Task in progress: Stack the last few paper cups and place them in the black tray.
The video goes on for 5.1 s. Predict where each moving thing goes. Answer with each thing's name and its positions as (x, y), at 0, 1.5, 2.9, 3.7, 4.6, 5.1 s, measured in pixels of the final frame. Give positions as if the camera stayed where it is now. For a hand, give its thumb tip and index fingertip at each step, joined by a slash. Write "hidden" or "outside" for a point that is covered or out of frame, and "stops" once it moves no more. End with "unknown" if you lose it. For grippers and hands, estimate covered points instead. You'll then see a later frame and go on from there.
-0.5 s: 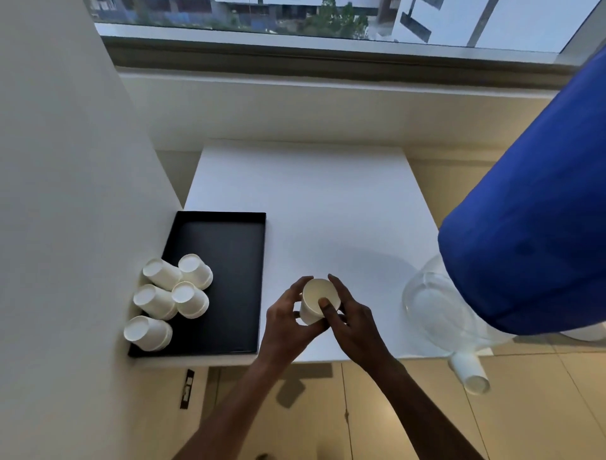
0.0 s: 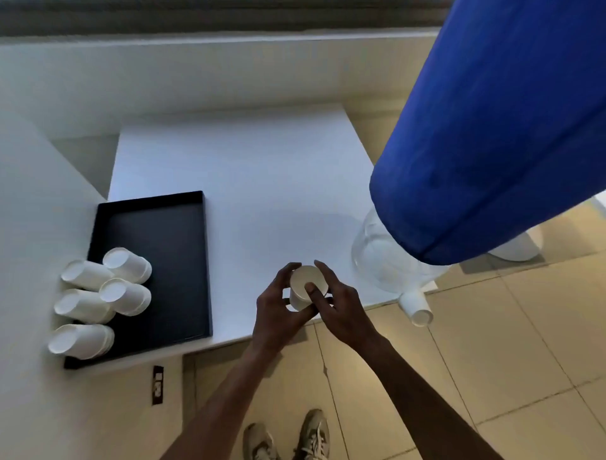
stack of white paper cups: (307, 286) (356, 310) (249, 303) (173, 303) (120, 327) (123, 329)
white paper cup: (416, 307) (426, 309) (257, 275) (172, 288) hidden hidden
left hand: (323, 301)/(299, 265) (370, 332)/(352, 289) (277, 302)/(234, 253) (189, 298)/(151, 283) (102, 333)/(135, 325) (121, 332)/(141, 322)
right hand: (311, 283)/(316, 258) (423, 321)/(441, 316) (253, 296)/(261, 250) (196, 282)/(185, 271) (124, 340)/(119, 309) (114, 343)/(122, 316)

